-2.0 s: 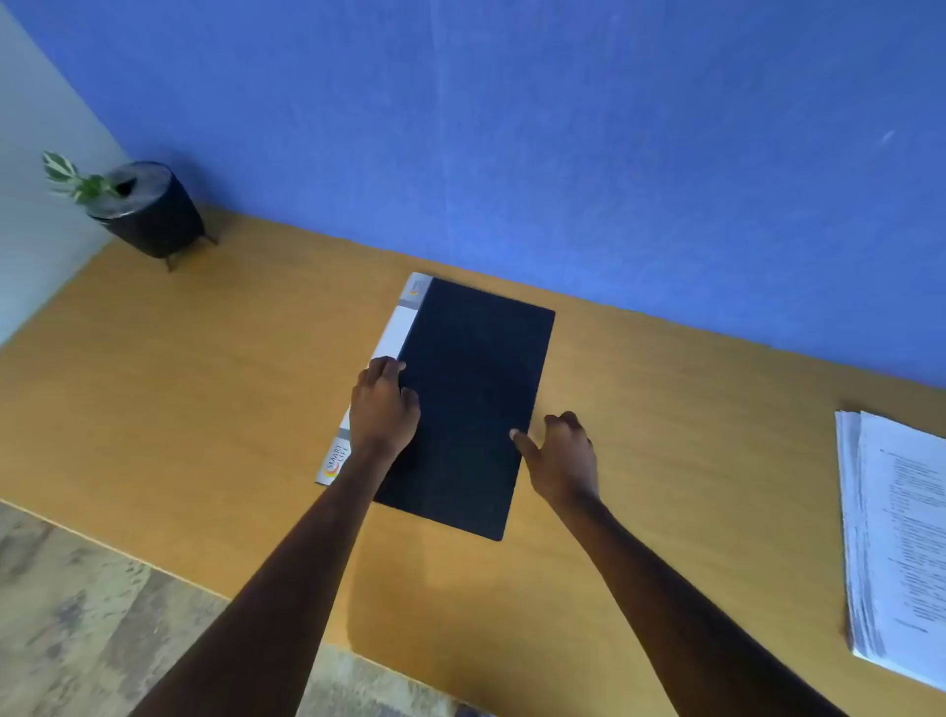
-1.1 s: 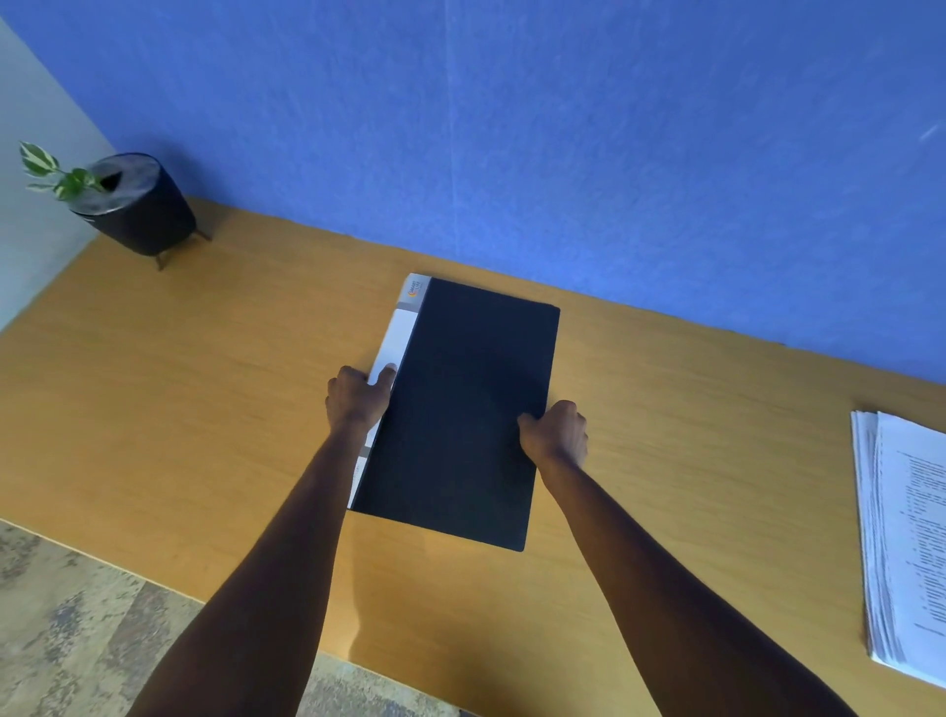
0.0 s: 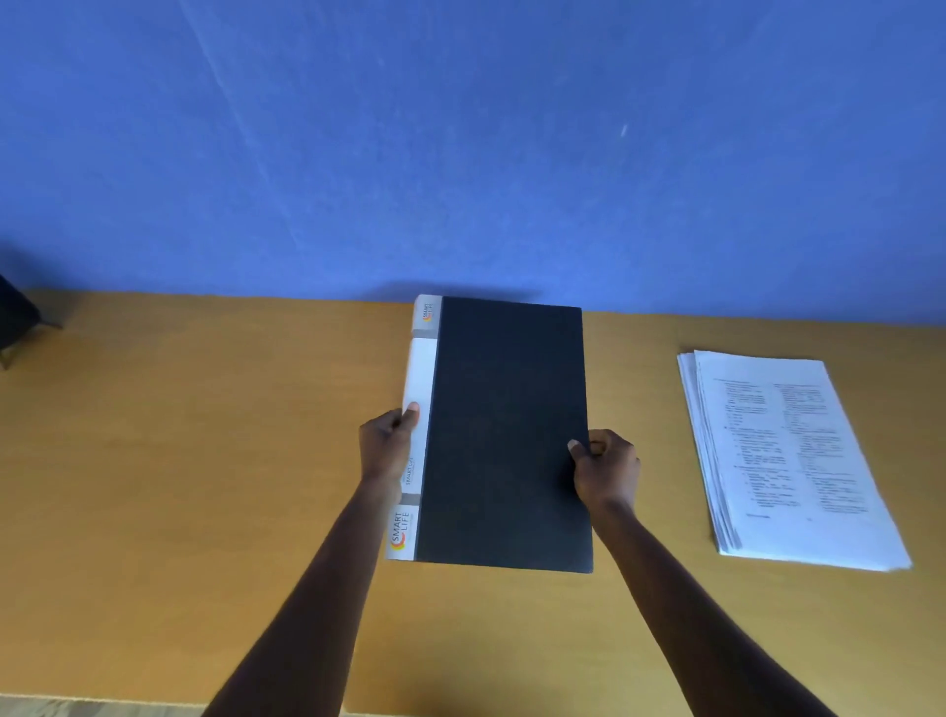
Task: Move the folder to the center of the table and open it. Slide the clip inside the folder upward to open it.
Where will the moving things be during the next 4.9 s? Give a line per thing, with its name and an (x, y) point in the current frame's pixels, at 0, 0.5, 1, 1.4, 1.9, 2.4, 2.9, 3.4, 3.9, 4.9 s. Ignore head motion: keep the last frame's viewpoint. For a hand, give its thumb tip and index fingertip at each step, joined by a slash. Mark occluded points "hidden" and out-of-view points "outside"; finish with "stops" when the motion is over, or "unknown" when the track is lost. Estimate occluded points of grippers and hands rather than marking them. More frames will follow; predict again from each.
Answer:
black folder with white spine: (495, 432) (567, 455) (569, 465) (581, 461) (533, 465) (465, 461) (460, 458) (464, 460) stops
left hand: (420, 407)/(406, 438) (497, 428)/(481, 461) (501, 438)/(482, 460) (495, 433)/(482, 470) (472, 342)/(457, 391) (314, 389)/(307, 369) (322, 436)/(300, 409) (330, 442)/(314, 422) (475, 458)/(471, 462) (489, 470)/(458, 480)
right hand: (576, 443)/(578, 443) (646, 470)/(647, 471) (643, 472)/(647, 484) (675, 424)/(681, 470) (486, 446)/(461, 428) (577, 514)/(594, 480) (571, 525)/(594, 479) (576, 482)/(596, 450) (555, 450)/(572, 417) (557, 454)/(574, 422)

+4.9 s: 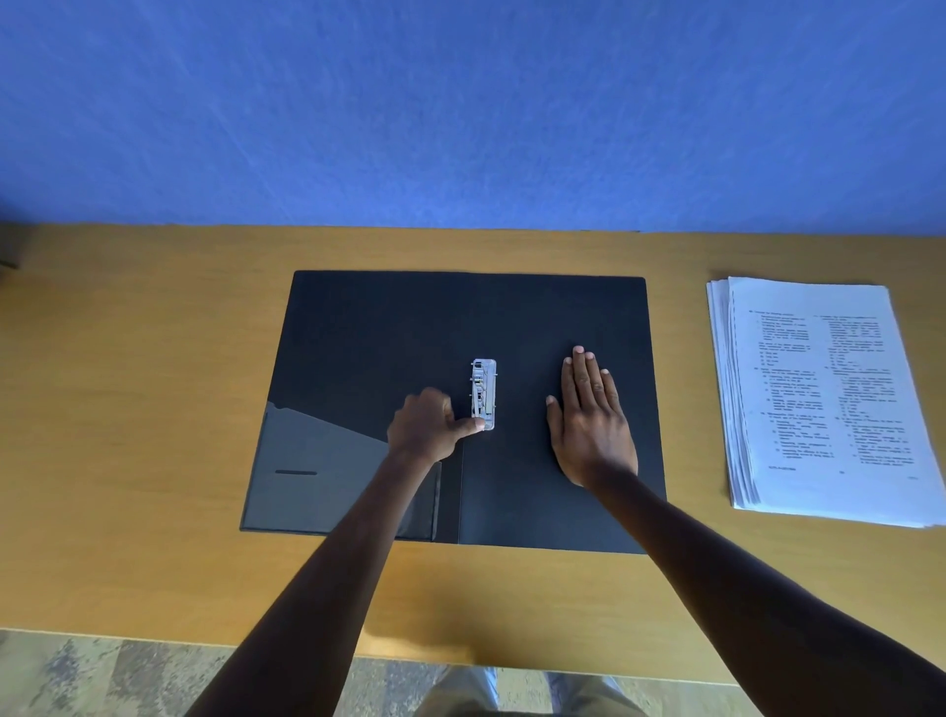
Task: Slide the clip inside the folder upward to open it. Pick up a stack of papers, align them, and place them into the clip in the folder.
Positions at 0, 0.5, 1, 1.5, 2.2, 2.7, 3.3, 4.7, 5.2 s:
stack of printed papers: (822, 396) (822, 396) (822, 396) (822, 396) (822, 396) (823, 404) (815, 403) (825, 402) (845, 385)
left hand: (482, 419)/(447, 431) (487, 358)/(442, 402) (479, 319)/(448, 356) (509, 351)/(480, 389) (729, 401)/(706, 376) (748, 387)/(751, 388) (746, 387)/(736, 375) (749, 377)/(744, 373) (763, 340)/(739, 350)
right hand: (557, 400)/(579, 364) (556, 398)/(579, 364) (557, 399)/(578, 363) (559, 389)/(571, 352) (888, 397)/(919, 401) (852, 396)/(898, 395) (871, 384)/(900, 391) (860, 390)/(868, 387) (894, 375)/(890, 359)

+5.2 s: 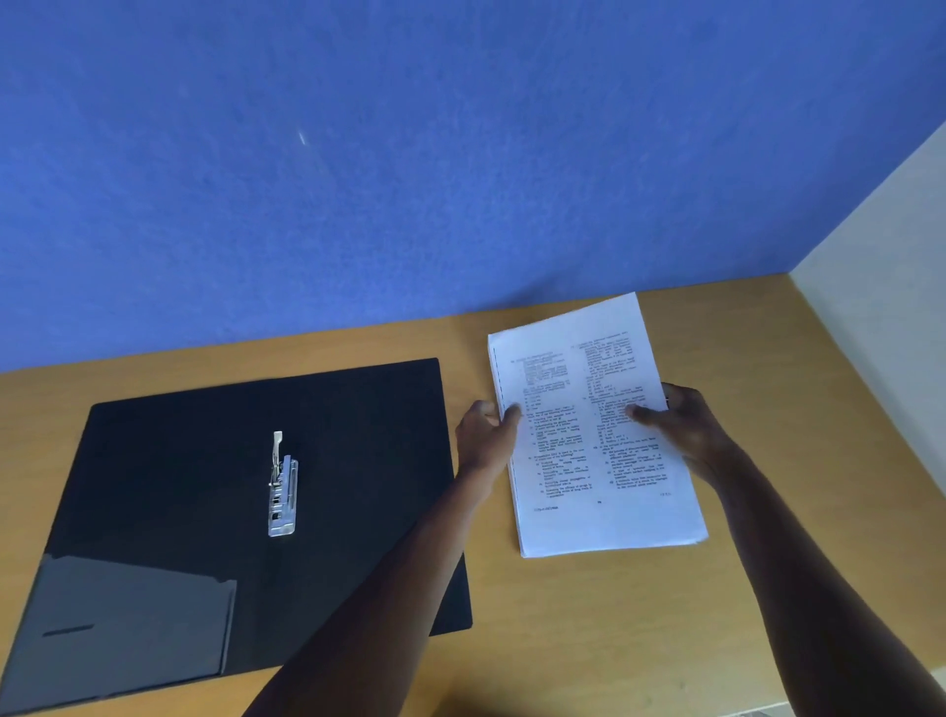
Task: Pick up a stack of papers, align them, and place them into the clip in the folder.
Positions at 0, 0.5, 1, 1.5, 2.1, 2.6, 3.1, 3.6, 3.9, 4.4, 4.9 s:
stack of printed papers: (591, 427) (583, 373) (591, 362) (599, 369) (605, 370) (602, 364) (606, 356) (570, 363) (458, 440) (393, 489) (369, 488)
left hand: (516, 400)/(508, 411) (529, 347)/(535, 345) (524, 351)/(522, 338) (540, 380)/(530, 393) (552, 380)/(548, 362) (555, 374)/(553, 362) (555, 370)/(555, 364) (516, 370)/(514, 363) (419, 424)/(418, 426) (312, 511)/(308, 503) (274, 550)/(265, 579)
right hand: (625, 411)/(620, 398) (635, 375)/(626, 354) (640, 371)/(631, 354) (647, 384)/(637, 367) (643, 390)/(636, 367) (639, 385)/(633, 367) (644, 380)/(636, 365) (608, 377)/(601, 365) (497, 426)/(496, 417) (429, 468)/(429, 464) (409, 468)/(413, 459)

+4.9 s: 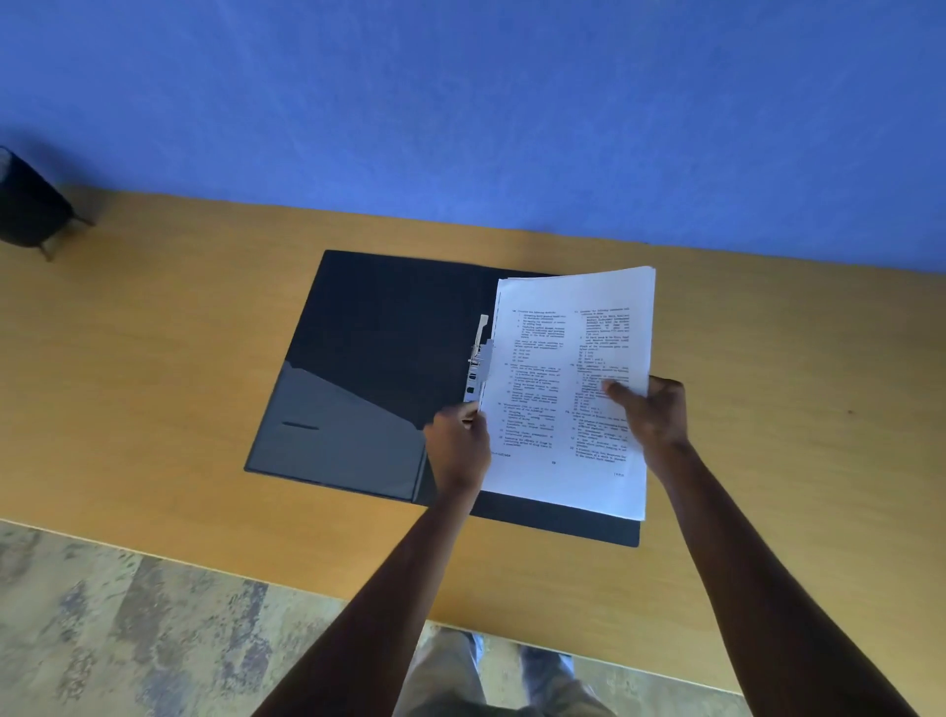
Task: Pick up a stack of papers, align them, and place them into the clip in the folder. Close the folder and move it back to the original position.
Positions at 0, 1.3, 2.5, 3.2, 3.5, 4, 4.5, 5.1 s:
black folder with white spine: (451, 389) (451, 389) (451, 389) (451, 389) (451, 389) (451, 389) (455, 395) (415, 384)
left hand: (473, 418)/(469, 439) (471, 412)/(472, 433) (474, 359)/(474, 371) (475, 397)/(452, 364) (475, 398)/(449, 378) (302, 409)/(279, 405) (284, 388)/(253, 407) (259, 339)/(262, 360)
right hand: (604, 385)/(607, 379) (542, 372)/(567, 341) (538, 378)/(564, 350) (538, 378)/(564, 349) (538, 379)/(564, 349) (536, 380)/(564, 349) (535, 380)/(562, 349) (593, 376)/(608, 356)

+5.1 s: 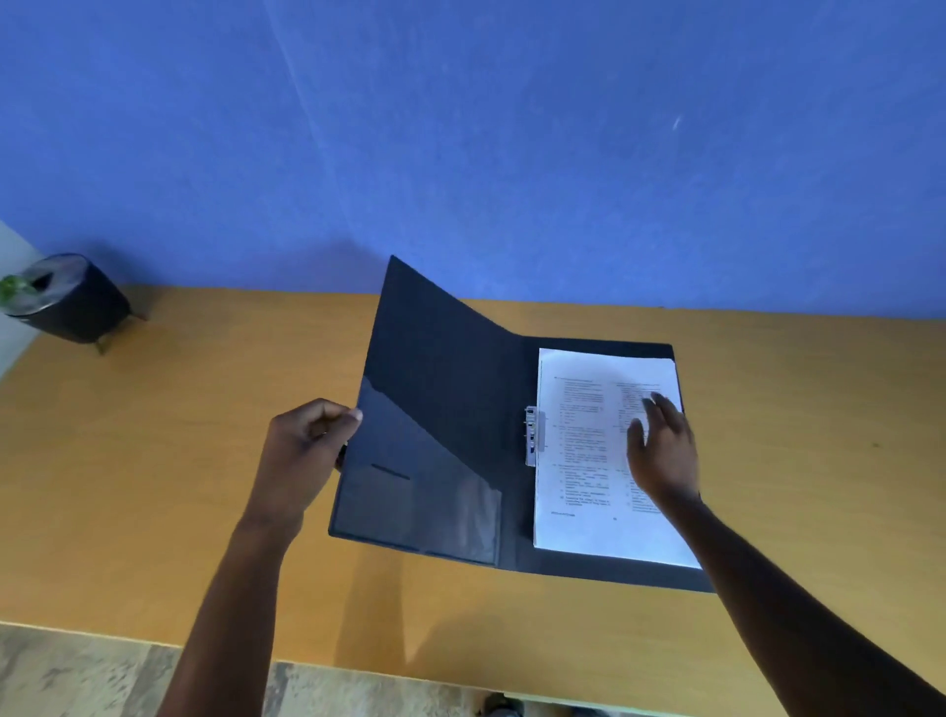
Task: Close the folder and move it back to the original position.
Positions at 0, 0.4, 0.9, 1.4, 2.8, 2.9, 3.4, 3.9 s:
black folder with white spine: (510, 444) (593, 456) (608, 444) (619, 450) (611, 459) (607, 456) (561, 444) (417, 428)
left hand: (364, 412)/(368, 431) (528, 415)/(520, 425) (672, 436)/(648, 433) (541, 444)/(522, 435) (554, 453)/(536, 438) (547, 451)/(532, 434) (488, 438)/(477, 422) (349, 422)/(333, 406)
right hand: (645, 428)/(654, 409) (680, 417)/(668, 428) (688, 362)/(651, 384) (702, 437)/(704, 427) (688, 452)/(696, 448) (687, 449)/(689, 445) (636, 430)/(632, 420) (503, 412)/(487, 403)

